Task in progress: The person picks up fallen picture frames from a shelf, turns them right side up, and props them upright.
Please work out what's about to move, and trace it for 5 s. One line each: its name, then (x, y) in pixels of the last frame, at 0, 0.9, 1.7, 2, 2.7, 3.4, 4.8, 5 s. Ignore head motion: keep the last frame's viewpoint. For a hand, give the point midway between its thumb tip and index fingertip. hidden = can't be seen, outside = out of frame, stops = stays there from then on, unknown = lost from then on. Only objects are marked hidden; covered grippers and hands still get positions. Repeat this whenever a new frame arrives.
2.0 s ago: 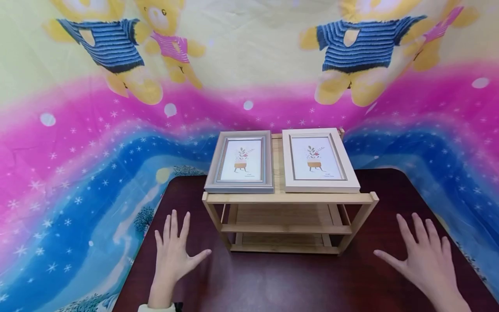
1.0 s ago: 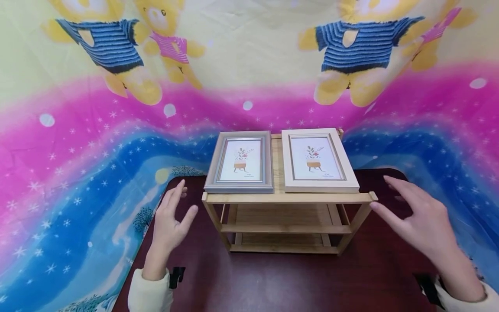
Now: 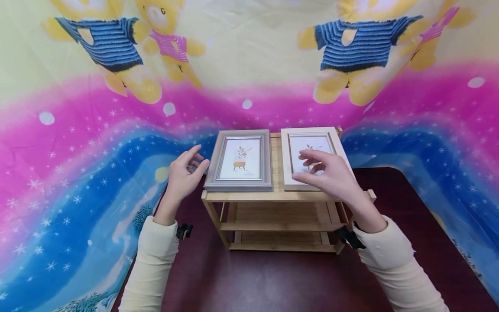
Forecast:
gray picture frame: (240, 159) (240, 160) (240, 156) (240, 153) (239, 149) (239, 148) (240, 137) (239, 136)
left hand: (206, 153) (217, 144) (218, 142) (216, 139) (212, 135) (212, 135) (208, 129) (207, 129)
right hand: (298, 165) (267, 175) (268, 174) (268, 171) (270, 162) (270, 147) (275, 139) (275, 137)

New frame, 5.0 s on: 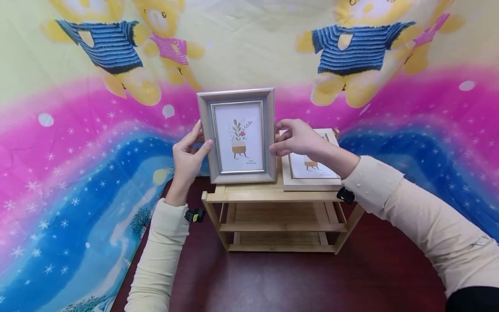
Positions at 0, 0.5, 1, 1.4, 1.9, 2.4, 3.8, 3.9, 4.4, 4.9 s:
left hand: (207, 130) (206, 131) (206, 131) (205, 135) (207, 142) (209, 143) (217, 151) (219, 150) (226, 149) (232, 149)
right hand: (274, 138) (275, 99) (274, 96) (271, 94) (269, 88) (255, 98) (247, 100) (247, 99) (249, 105) (246, 109)

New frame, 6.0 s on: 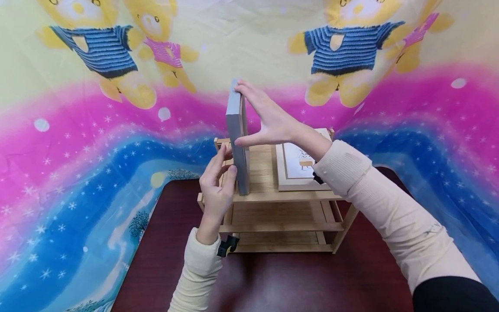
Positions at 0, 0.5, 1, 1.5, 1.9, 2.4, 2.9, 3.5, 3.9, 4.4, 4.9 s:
left hand: (233, 154) (234, 157) (233, 158) (222, 160) (219, 159) (219, 160) (218, 161) (233, 166) stops
right hand: (236, 113) (235, 115) (231, 116) (225, 117) (218, 120) (218, 121) (220, 122) (221, 124) (224, 126) (227, 121) (229, 114)

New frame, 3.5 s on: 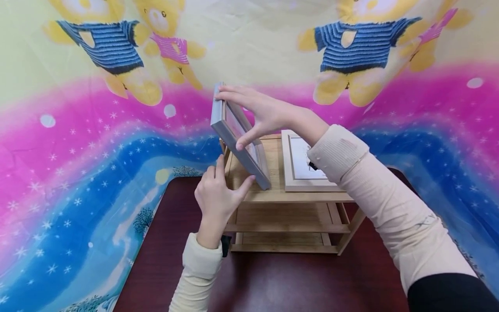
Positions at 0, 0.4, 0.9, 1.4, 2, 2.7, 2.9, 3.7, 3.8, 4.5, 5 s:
left hand: (240, 165) (240, 164) (238, 163) (238, 162) (236, 161) (232, 161) (233, 161) (231, 157) (232, 157) (223, 157) (215, 154)
right hand: (228, 122) (231, 124) (234, 119) (236, 112) (239, 105) (251, 95) (252, 95) (258, 94) (258, 94) (262, 93) (265, 92)

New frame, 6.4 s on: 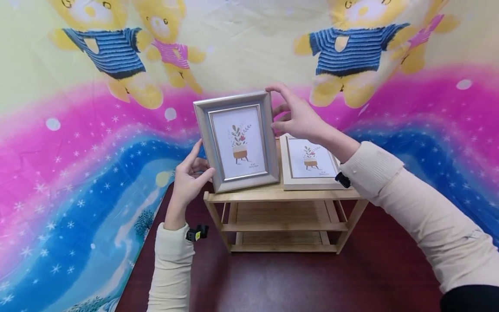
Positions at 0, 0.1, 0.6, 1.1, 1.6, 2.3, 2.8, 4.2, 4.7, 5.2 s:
left hand: (210, 155) (210, 154) (208, 155) (205, 158) (207, 170) (256, 189) (308, 185) (310, 168) stops
right hand: (271, 106) (271, 107) (272, 111) (272, 114) (295, 127) (342, 157) (344, 146) (339, 153) (343, 152) (349, 146)

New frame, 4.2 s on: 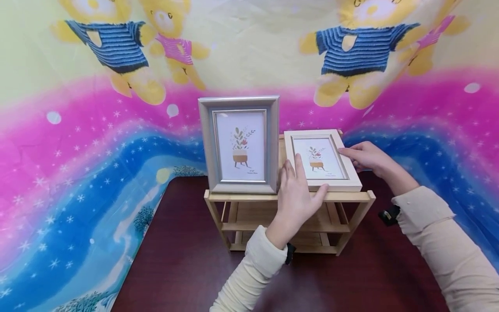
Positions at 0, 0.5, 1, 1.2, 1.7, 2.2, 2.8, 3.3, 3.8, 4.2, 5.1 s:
cream picture frame: (319, 159) (322, 159) (325, 152) (326, 149) (328, 144) (330, 140) (334, 141) stops
left hand: (314, 169) (316, 170) (313, 171) (313, 170) (313, 168) (311, 167) (305, 162) (301, 160) (302, 162) (306, 165) (310, 168)
right hand: (343, 155) (347, 154) (354, 148) (356, 144) (361, 138) (364, 136) (368, 139) (372, 141) (370, 137) (372, 125) (363, 111)

